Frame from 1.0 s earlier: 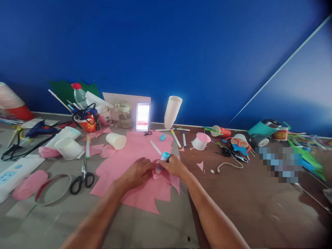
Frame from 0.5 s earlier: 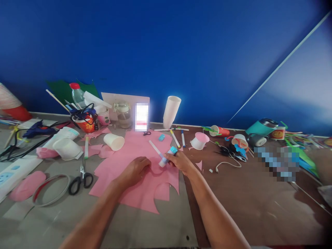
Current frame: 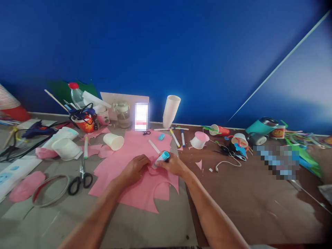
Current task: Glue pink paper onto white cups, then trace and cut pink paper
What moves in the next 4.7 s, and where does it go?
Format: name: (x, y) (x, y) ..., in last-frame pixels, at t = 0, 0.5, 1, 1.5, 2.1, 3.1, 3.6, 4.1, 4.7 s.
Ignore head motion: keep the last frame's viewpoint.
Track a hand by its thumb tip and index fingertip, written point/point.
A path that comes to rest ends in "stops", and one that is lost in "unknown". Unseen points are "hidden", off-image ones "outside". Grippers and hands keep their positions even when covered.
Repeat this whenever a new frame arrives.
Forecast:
blue and white glue stick: (162, 159) (159, 161) (168, 151) (162, 158) (164, 155) (174, 156) (163, 158) (169, 151) (158, 164)
left hand: (144, 165)/(149, 167) (147, 164)/(150, 168) (143, 164)/(148, 165) (144, 165)/(152, 166) (147, 170)/(155, 171) (147, 167)/(150, 173) stops
right hand: (156, 162)/(159, 164) (154, 165)/(157, 166) (164, 150)/(168, 157) (157, 163)/(162, 164) (159, 159)/(165, 163) (170, 164)/(168, 157) (159, 164)/(162, 165) (163, 155)/(164, 159) (156, 169)/(155, 167)

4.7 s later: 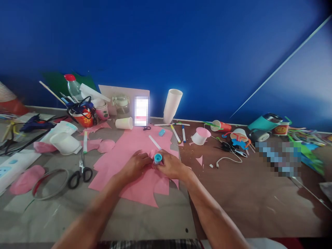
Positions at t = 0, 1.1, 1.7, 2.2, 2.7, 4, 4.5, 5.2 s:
blue and white glue stick: (158, 159) (167, 151) (165, 150) (167, 148) (163, 148) (159, 152) (153, 158) (151, 160)
pink paper circle: (153, 158) (156, 165) (155, 162) (157, 155) (151, 153) (143, 154) (145, 154) (142, 154)
left hand: (149, 162)/(152, 167) (146, 162)/(151, 166) (147, 159)/(156, 156) (152, 167)/(151, 144) (152, 160)/(153, 144) (145, 150)/(145, 143) (151, 157)/(154, 147) (148, 155)/(150, 149)
right hand: (156, 164)/(155, 163) (162, 152)/(165, 153) (160, 153)/(166, 156) (161, 145)/(166, 150) (159, 144)/(162, 151) (153, 153)/(153, 147) (154, 156)/(147, 151) (152, 160)/(143, 152)

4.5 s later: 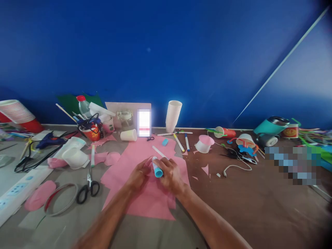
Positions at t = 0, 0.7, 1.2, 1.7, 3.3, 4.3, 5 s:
blue and white glue stick: (157, 169) (155, 172) (158, 166) (157, 169) (166, 158) (165, 157) (162, 159)
pink paper circle: (150, 166) (147, 165) (151, 170) (146, 165) (147, 162) (144, 160) (145, 160)
left hand: (155, 169)/(158, 159) (153, 167)/(154, 161) (156, 173)/(159, 163) (152, 167)/(153, 158) (148, 159)/(150, 156) (142, 154)/(146, 154) (143, 155)/(147, 154)
right hand: (159, 168)/(151, 162) (157, 171)/(147, 163) (162, 165)/(152, 158) (157, 169)/(151, 163) (168, 157)/(162, 154) (166, 161)/(161, 153) (165, 159)/(161, 153)

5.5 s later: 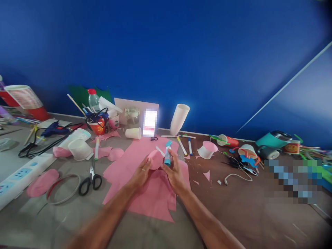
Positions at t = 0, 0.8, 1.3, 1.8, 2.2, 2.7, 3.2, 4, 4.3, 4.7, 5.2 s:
blue and white glue stick: (168, 157) (165, 160) (171, 159) (161, 168) (162, 167) (171, 159) (162, 166) (170, 157) (168, 159) (170, 158) (166, 161)
pink paper circle: (152, 163) (157, 170) (153, 165) (154, 164) (153, 165) (152, 162) (152, 164) (151, 162) (156, 163) (159, 165) (155, 170)
right hand: (162, 163)/(167, 149) (167, 171)/(160, 153) (166, 167)/(165, 154) (159, 173)/(152, 163) (160, 170)/(153, 161) (168, 162)/(165, 154) (159, 169)/(155, 160) (164, 164)/(168, 151) (164, 164)/(167, 152) (167, 164)/(167, 152) (164, 168)/(162, 154)

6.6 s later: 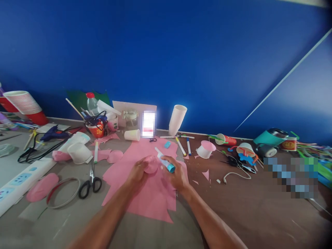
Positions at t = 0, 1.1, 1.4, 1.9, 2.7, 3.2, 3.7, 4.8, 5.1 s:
blue and white glue stick: (167, 164) (160, 170) (164, 165) (168, 159) (167, 162) (164, 167) (160, 172) (171, 156) (172, 157)
pink paper circle: (151, 165) (153, 169) (154, 169) (151, 163) (157, 171) (150, 167) (150, 165) stops
left hand: (152, 161)/(154, 156) (156, 165)/(159, 161) (155, 168)/(159, 160) (151, 159)/(153, 154) (160, 169)/(161, 160) (153, 160)/(153, 157) (152, 159)/(154, 156) (148, 157)/(149, 157) (148, 158)/(150, 156)
right hand: (164, 165)/(160, 158) (157, 172)/(151, 166) (162, 167)/(157, 160) (162, 163)/(164, 152) (166, 166)/(162, 154) (160, 169)/(158, 162) (155, 173)/(151, 165) (177, 151)/(171, 154) (180, 150)/(171, 155)

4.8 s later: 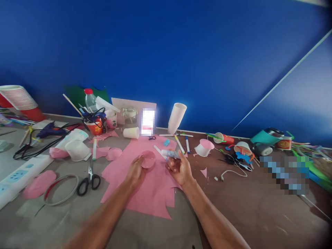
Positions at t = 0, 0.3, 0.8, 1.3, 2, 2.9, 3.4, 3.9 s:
blue and white glue stick: (170, 154) (171, 155) (163, 155) (153, 154) (154, 156) (155, 157) stops
pink paper circle: (148, 160) (149, 160) (156, 169) (154, 166) (157, 172) stops
left hand: (147, 155)/(147, 155) (147, 155)/(149, 154) (153, 160)/(161, 161) unknown
right hand: (176, 149)/(170, 152) (179, 148)/(170, 153) (166, 158)/(163, 150) (162, 161)/(157, 156) (159, 167)/(157, 162) (160, 167)/(161, 168) stops

